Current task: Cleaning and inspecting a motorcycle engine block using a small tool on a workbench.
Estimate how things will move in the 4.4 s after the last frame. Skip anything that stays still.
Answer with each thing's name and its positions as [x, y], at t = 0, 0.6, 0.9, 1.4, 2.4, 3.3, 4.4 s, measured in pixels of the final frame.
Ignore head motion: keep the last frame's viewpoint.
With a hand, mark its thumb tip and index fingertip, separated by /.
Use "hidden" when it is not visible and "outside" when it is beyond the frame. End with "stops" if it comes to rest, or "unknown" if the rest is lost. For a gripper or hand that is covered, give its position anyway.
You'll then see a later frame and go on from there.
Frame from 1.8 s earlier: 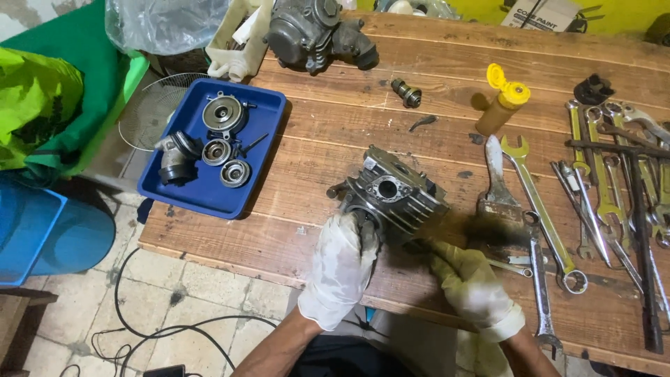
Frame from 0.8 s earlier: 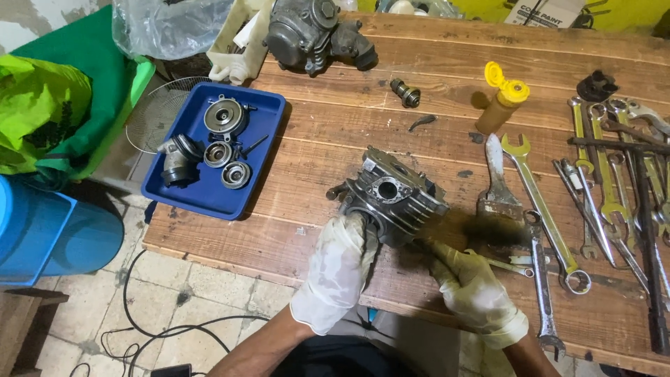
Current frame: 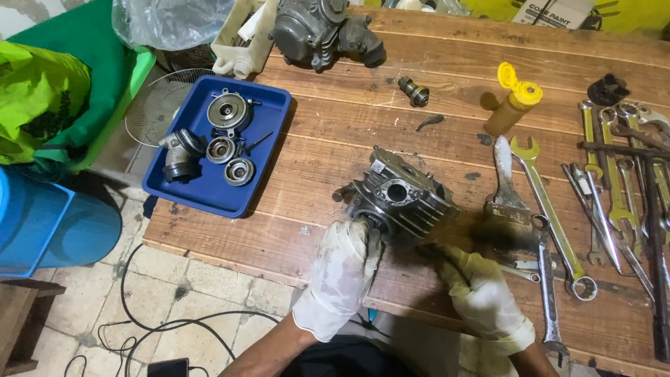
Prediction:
long thin metal rod: [429, 249] [422, 263] [418, 270] [418, 270] [421, 272] [446, 255] [467, 241]
left hand: [368, 247]/[370, 234] [383, 228]/[378, 208] [376, 223]/[376, 195] [373, 217]/[376, 189] [373, 218]/[373, 188] [371, 244]/[369, 224] [382, 245]/[369, 239]
right hand: [441, 265]/[422, 248] [450, 278]/[439, 256] [439, 302]/[424, 285] [441, 301]/[426, 281] [438, 301]/[417, 286] [474, 273]/[466, 258] [496, 264]/[511, 236]

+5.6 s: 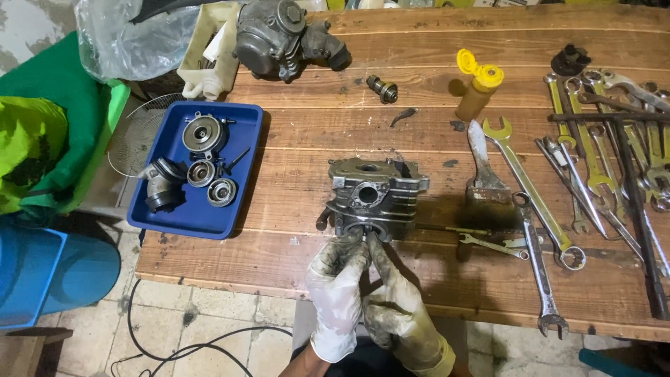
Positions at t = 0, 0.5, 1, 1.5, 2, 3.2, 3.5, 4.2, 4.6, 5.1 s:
long thin metal rod: [452, 229] [452, 229] [452, 229] [438, 232] [424, 233] [425, 240] [424, 240] [423, 239] [423, 239] [444, 249]
left hand: [365, 250]/[360, 237] [368, 250]/[362, 235] [361, 266]/[351, 240] [376, 261]/[359, 236] [367, 235]/[364, 233] [359, 240]/[355, 232] [361, 240]/[357, 233] [356, 236]/[352, 229] [364, 245]/[345, 227] [353, 239]/[347, 220]
right hand: [366, 311]/[368, 240] [374, 311]/[372, 235] [380, 312]/[370, 244] [431, 260]/[444, 234] [430, 230]/[427, 216] [434, 257]/[433, 232] [432, 258]/[431, 230] [430, 257]/[430, 232] [428, 255]/[429, 234] [462, 258]/[465, 225]

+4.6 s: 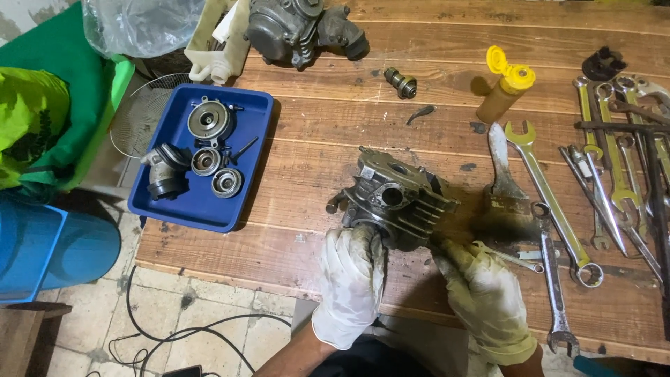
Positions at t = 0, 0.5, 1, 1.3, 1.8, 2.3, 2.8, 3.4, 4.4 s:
long thin metal rod: [437, 246] [459, 259] stops
large silver combination wrench: [551, 276] [551, 276] [554, 277] [553, 276] [552, 274] [579, 316] [481, 309] [495, 315] [534, 284]
left hand: [375, 249]/[357, 230] [366, 244]/[361, 223] [371, 242]/[370, 229] [377, 242]/[374, 229] [373, 242]/[369, 231] [375, 242]/[370, 232] [376, 240]/[373, 229] [374, 242]/[370, 230] [374, 242]/[366, 228]
right hand: [441, 264]/[444, 242] [477, 269]/[482, 234] [539, 291]/[565, 264] [570, 302]/[598, 282] [548, 293]/[567, 276] [549, 325]/[558, 316] [480, 335]/[487, 312] [478, 331]/[489, 310] [502, 277]/[515, 271]

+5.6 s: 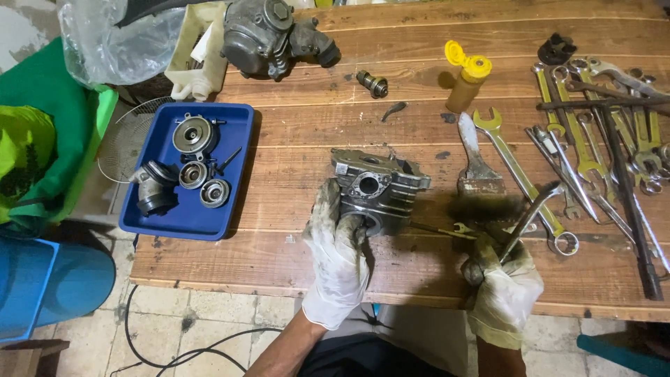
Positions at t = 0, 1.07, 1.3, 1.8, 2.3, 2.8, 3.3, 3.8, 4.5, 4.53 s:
left hand: [361, 222]/[355, 217] [362, 223]/[347, 211] [360, 222]/[347, 210] [360, 220]/[333, 208] [352, 216]/[333, 193] [372, 227]/[347, 210] [359, 216]/[346, 206] [364, 218]/[346, 202] [350, 219]/[351, 228] [351, 219]/[350, 232]

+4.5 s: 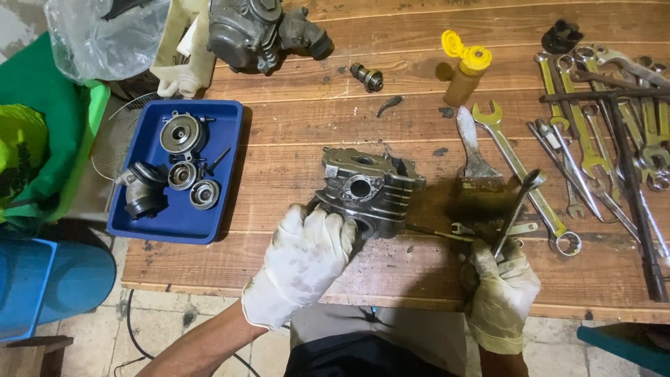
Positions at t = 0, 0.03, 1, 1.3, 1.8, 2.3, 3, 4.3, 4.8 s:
large silver combination wrench: [504, 236] [504, 236] [500, 235] [499, 235] [498, 218] [504, 220] [501, 224] [500, 228] [506, 228]
left hand: [341, 224]/[342, 233] [342, 224]/[341, 237] [336, 225]/[340, 243] [320, 211]/[349, 205] [362, 224]/[355, 211] [357, 236]/[352, 231] [347, 248]/[340, 225] [349, 238]/[352, 232] [352, 256]/[349, 220]
right hand: [480, 244]/[489, 243] [480, 244]/[488, 241] [478, 244]/[486, 230] [477, 244]/[484, 230] [480, 221]/[482, 213] [473, 228]/[479, 214] [474, 227]/[487, 207] [475, 225]/[476, 212] [477, 226]/[487, 209]

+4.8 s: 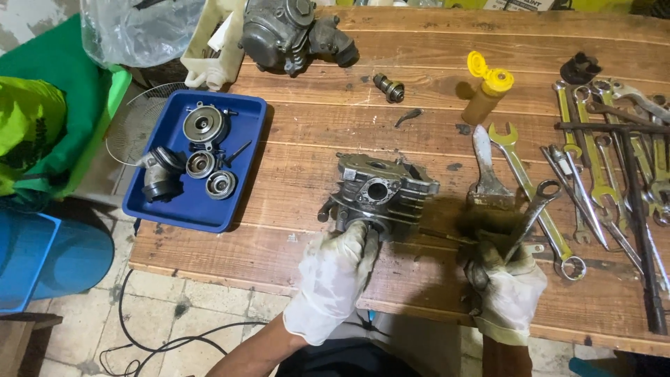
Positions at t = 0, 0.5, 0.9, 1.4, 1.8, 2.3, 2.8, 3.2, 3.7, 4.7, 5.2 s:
large silver combination wrench: [513, 248] [513, 247] [491, 277] [498, 281] [508, 255] [499, 246] [497, 245] [500, 247] [498, 245] [504, 244] [506, 240]
left hand: [359, 261]/[360, 225] [360, 245]/[362, 214] [349, 239]/[351, 219] [345, 237]/[347, 219] [345, 241]/[345, 224] [362, 229]/[361, 210] [368, 241]/[365, 221] [370, 248]/[367, 234] [368, 242]/[362, 232] [363, 253]/[370, 228] [354, 243]/[355, 222]
right hand: [485, 244]/[495, 228] [489, 244]/[495, 231] [498, 287]/[484, 278] [492, 282]/[487, 276] [494, 252]/[496, 268] [485, 241]/[485, 240] [481, 242]/[491, 243] [483, 243]/[486, 236] [483, 238]/[479, 237] [487, 236]/[480, 232] [489, 235]/[492, 228]

